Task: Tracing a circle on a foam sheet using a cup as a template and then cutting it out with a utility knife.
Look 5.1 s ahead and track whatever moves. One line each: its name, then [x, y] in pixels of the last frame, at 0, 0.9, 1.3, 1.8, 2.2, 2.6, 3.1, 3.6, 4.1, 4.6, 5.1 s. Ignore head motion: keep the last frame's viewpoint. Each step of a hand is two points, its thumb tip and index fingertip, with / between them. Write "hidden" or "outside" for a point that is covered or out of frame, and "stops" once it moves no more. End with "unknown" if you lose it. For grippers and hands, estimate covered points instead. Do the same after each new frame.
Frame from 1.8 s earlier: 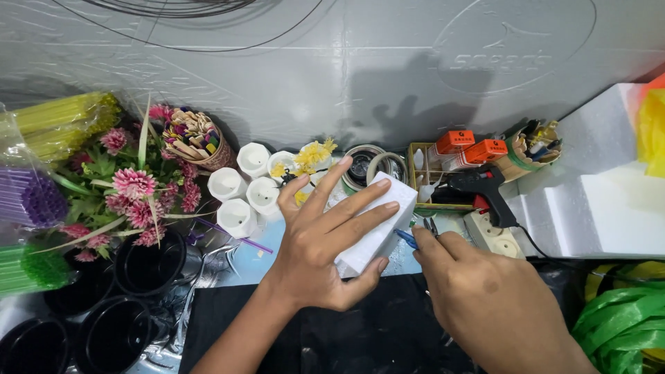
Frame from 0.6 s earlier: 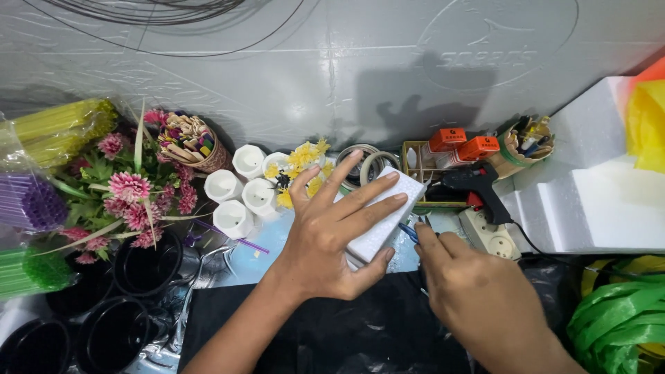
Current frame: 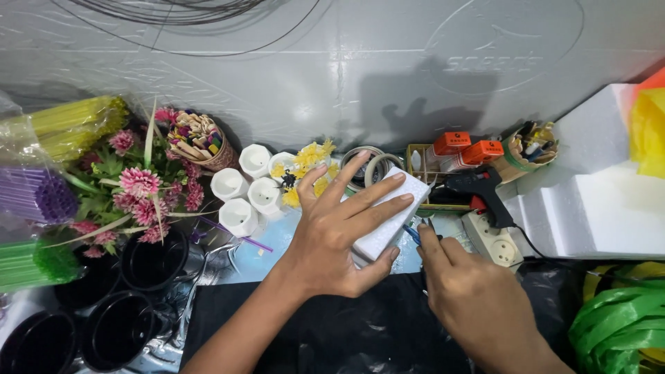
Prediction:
white foam block: [388, 216] [387, 216] [368, 205] [372, 220] [376, 236] [366, 237] [363, 236] [358, 230] stops
blue utility knife: [416, 237] [521, 266] [439, 282] [475, 227] [455, 260] [418, 261] [398, 260] [390, 292] [377, 302] stops
left hand: [397, 249]/[412, 202] [390, 246]/[391, 181] [349, 215]/[330, 160] [326, 235]/[324, 182] [317, 253]/[328, 245] [306, 252]/[328, 259] [325, 242]/[324, 208] [319, 247]/[318, 216] [324, 254]/[322, 219] stops
right hand: [426, 263]/[422, 227] [531, 289]/[525, 254] [459, 303]/[444, 269] [439, 264]/[455, 214] [424, 263]/[435, 234] [396, 275]/[405, 238] [385, 269]/[392, 240] [392, 313]/[388, 278] [380, 319]/[375, 285] stops

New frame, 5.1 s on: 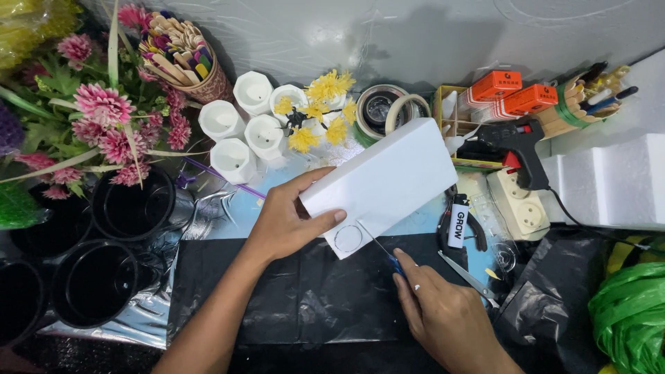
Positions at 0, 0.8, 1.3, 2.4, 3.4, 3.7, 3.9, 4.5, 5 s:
white foam block: [379, 186] [380, 187] [381, 185] [380, 185] [380, 186] [383, 188] [379, 193] [375, 206] [332, 214]
blue utility knife: [396, 265] [395, 263] [395, 262] [392, 262] [392, 264] [390, 262] [388, 267] [382, 279] [367, 278]
left hand: [341, 211]/[338, 170] [345, 219]/[336, 169] [343, 220]/[336, 170] [345, 222]/[337, 172] [344, 222]/[336, 174] [343, 222]/[338, 177] [338, 220]/[338, 186] [324, 235]/[331, 207] [302, 256]/[302, 211]
right hand: [397, 284]/[397, 248] [395, 282]/[396, 249] [396, 282]/[398, 249] [393, 282]/[392, 252] [390, 284]/[390, 251] [390, 283]/[390, 253] [389, 284]/[388, 255] [384, 297]/[384, 267] [372, 297]/[367, 267]

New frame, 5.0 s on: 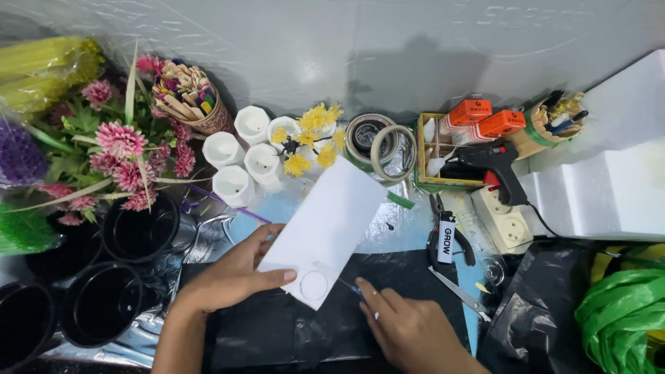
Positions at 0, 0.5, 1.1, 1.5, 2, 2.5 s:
blue utility knife: [359, 292] [368, 273] stops
left hand: [296, 271]/[297, 229] [321, 216]/[307, 185] [328, 208]/[325, 166] stops
right hand: [364, 311]/[358, 282] [376, 288]/[366, 262] [382, 284]/[370, 258] [386, 289]/[373, 261] [387, 296]/[371, 262] [387, 295]/[371, 262]

